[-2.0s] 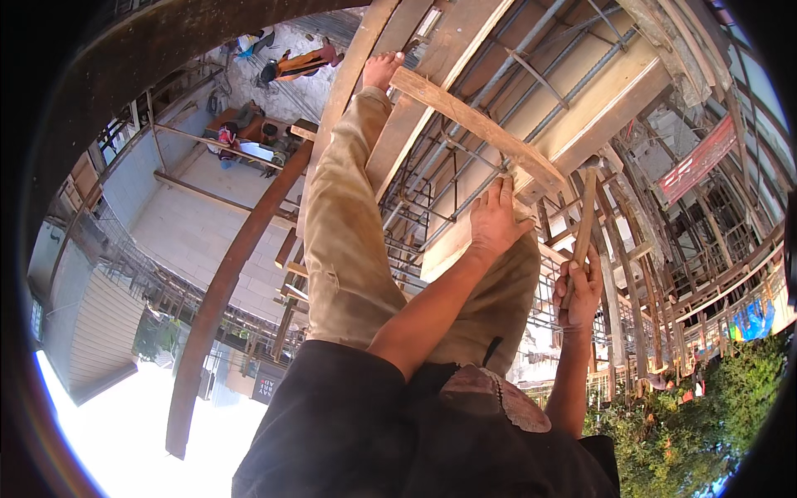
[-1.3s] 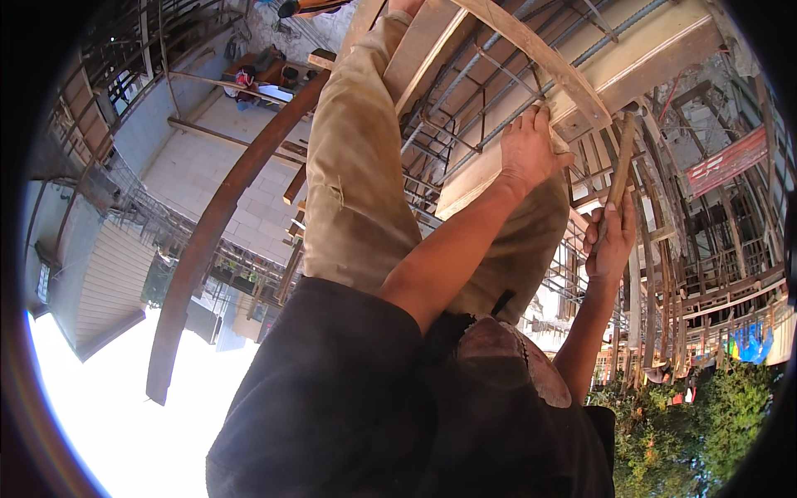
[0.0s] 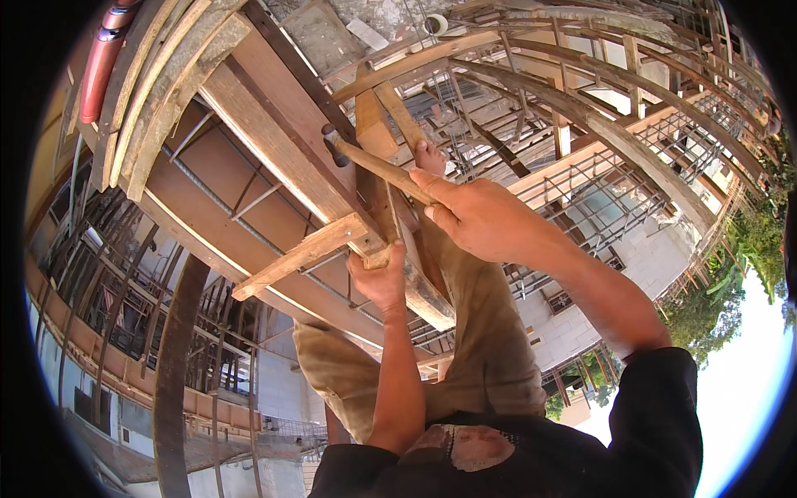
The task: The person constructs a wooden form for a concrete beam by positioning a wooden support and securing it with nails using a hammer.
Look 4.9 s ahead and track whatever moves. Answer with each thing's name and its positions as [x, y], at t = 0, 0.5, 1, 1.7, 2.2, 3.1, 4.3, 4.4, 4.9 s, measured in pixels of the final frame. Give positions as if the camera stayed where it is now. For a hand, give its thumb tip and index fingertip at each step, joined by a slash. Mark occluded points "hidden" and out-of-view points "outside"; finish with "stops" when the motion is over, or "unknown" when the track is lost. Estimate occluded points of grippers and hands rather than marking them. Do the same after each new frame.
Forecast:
wooden-handled hammer: [377, 167] [351, 75] [347, 65] [365, 142] [333, 75] [361, 59] [375, 66] [388, 191] [381, 171]
right hand: [433, 207]/[422, 168] [418, 157]/[400, 119] [414, 138]/[397, 99] [429, 178]/[402, 141] [409, 156]/[393, 125] [426, 131]/[414, 96] [418, 161]/[403, 113] [436, 201]/[414, 169] [443, 213]/[419, 173]

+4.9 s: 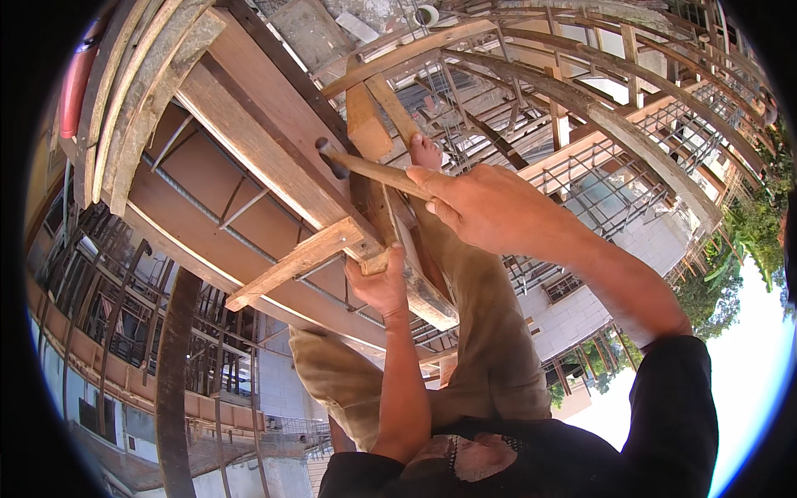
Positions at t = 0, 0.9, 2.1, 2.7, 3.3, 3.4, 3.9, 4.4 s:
wooden-handled hammer: [376, 172] [352, 69] [412, 205] [443, 211] [499, 151] [495, 152] [484, 159] [496, 139]
small metal nail: hidden hidden hidden hidden hidden [457, 221] [455, 219] [453, 204]
left hand: [392, 247]/[369, 250] [390, 247]/[367, 250] [393, 244]/[369, 247] [452, 264]/[443, 239] [445, 217]/[462, 225] [445, 214]/[458, 220] [456, 223]/[461, 206] [452, 206]/[455, 202]
right hand: [444, 217]/[417, 173] [425, 167]/[418, 98] [463, 243]/[447, 200] [448, 282]/[446, 272] [467, 215]/[469, 214] [464, 212]/[467, 211] [461, 213]/[466, 214] [461, 188]/[465, 190]

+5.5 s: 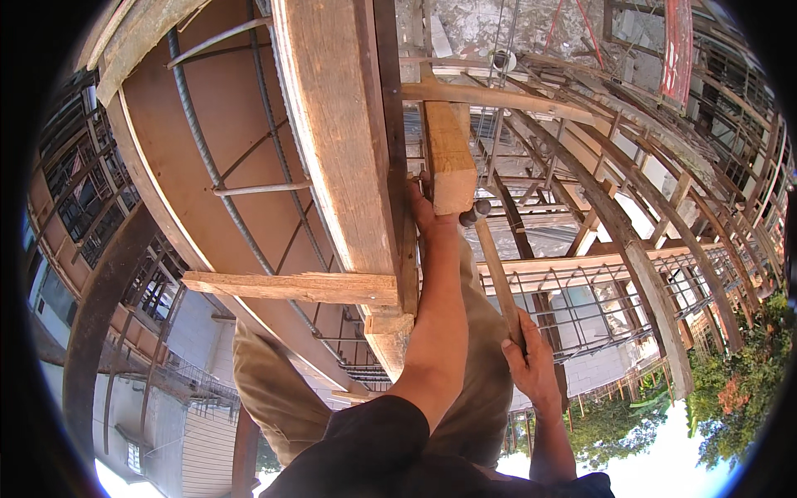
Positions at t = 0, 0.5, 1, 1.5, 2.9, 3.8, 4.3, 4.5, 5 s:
wooden-handled hammer: [497, 274] [493, 299] [474, 319] [443, 209] hidden hidden [570, 188] [530, 225] [433, 210]
left hand: [413, 178]/[431, 172] [402, 175]/[405, 164] [388, 176]/[396, 162] [456, 238]/[475, 230] [467, 242]/[482, 235] [447, 202]/[457, 197] [473, 288]/[477, 276] [335, 192]/[269, 156] [372, 66]/[266, 71]
right hand: [509, 343]/[520, 307] [519, 360]/[527, 325] [500, 387]/[512, 348] [451, 247]/[459, 183] [438, 239]/[454, 215] [455, 239]/[460, 220] [533, 305]/[557, 265] [509, 273]/[520, 253] [426, 219]/[438, 202]

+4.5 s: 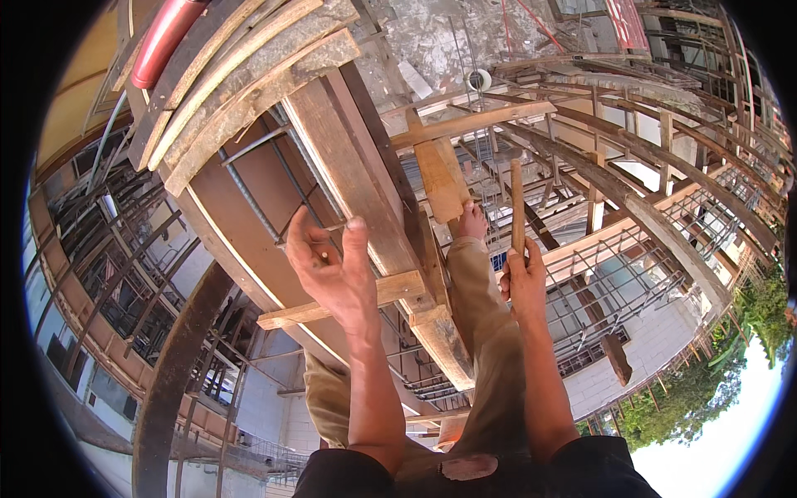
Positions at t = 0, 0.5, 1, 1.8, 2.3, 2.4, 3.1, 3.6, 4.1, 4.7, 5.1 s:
wooden-handled hammer: [517, 212] [445, 231] [479, 236] [406, 204] [397, 183] [403, 192] [386, 169] [392, 161] [399, 153] [484, 270] [559, 234]
left hand: [356, 223]/[310, 213] [354, 142]/[289, 161] [289, 168]/[328, 183] [295, 170]/[323, 175] [292, 176]/[323, 181] [296, 171]/[326, 176] [299, 174]/[322, 181] [290, 175]/[315, 176] [292, 171]/[311, 177] [288, 170]/[307, 174] [312, 144]/[311, 171]
right hand: [512, 255]/[519, 238] [441, 239]/[448, 223] [483, 274]/[488, 256] [428, 248]/[423, 219] [425, 237]/[424, 212] [425, 227]/[424, 203] [412, 192]/[411, 192] [398, 183]/[400, 181] [404, 187]/[408, 187] [487, 341]/[498, 319] [540, 290]/[549, 280]

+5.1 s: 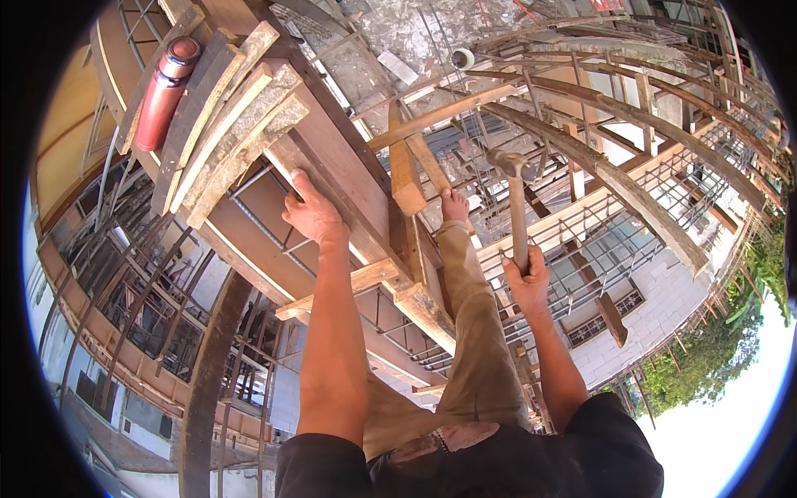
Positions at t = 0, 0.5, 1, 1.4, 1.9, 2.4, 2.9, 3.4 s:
wooden-handled hammer: [517, 212] [663, 210] [705, 218] [710, 222] [711, 217] [712, 214] [712, 207] [712, 218]
right hand: [503, 263]/[512, 254] [674, 251]/[680, 235] [690, 252]/[695, 239] [695, 251]/[701, 236] [695, 248]/[699, 240] [696, 244]/[703, 229] [695, 244]/[703, 226] [696, 247]/[701, 235]

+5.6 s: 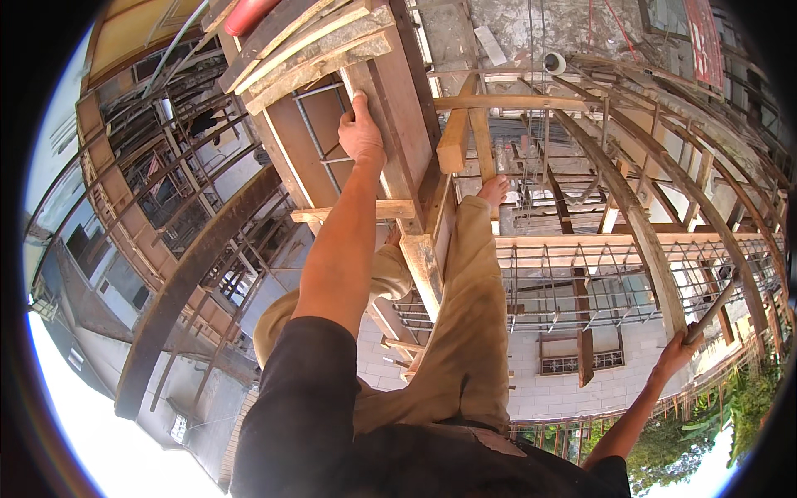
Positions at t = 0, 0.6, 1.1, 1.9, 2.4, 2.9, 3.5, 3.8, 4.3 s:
wooden-handled hammer: [710, 312] [710, 318] [712, 306] [475, 233] [479, 201] [458, 192] [492, 217] [488, 211] [469, 204]
left hand: [358, 92]/[363, 113] [353, 91]/[364, 106] [354, 85]/[360, 103] [355, 79]/[357, 82] [351, 79]/[353, 73] [392, 117]/[377, 97] [450, 153]/[447, 153] stops
right hand: [684, 332]/[695, 323] [680, 333]/[689, 326] [681, 324]/[694, 321] [463, 244]/[468, 240] [468, 221]/[471, 213] [454, 208]/[458, 197] [477, 234]/[478, 227] [472, 230]/[468, 223] [455, 221]/[452, 215]

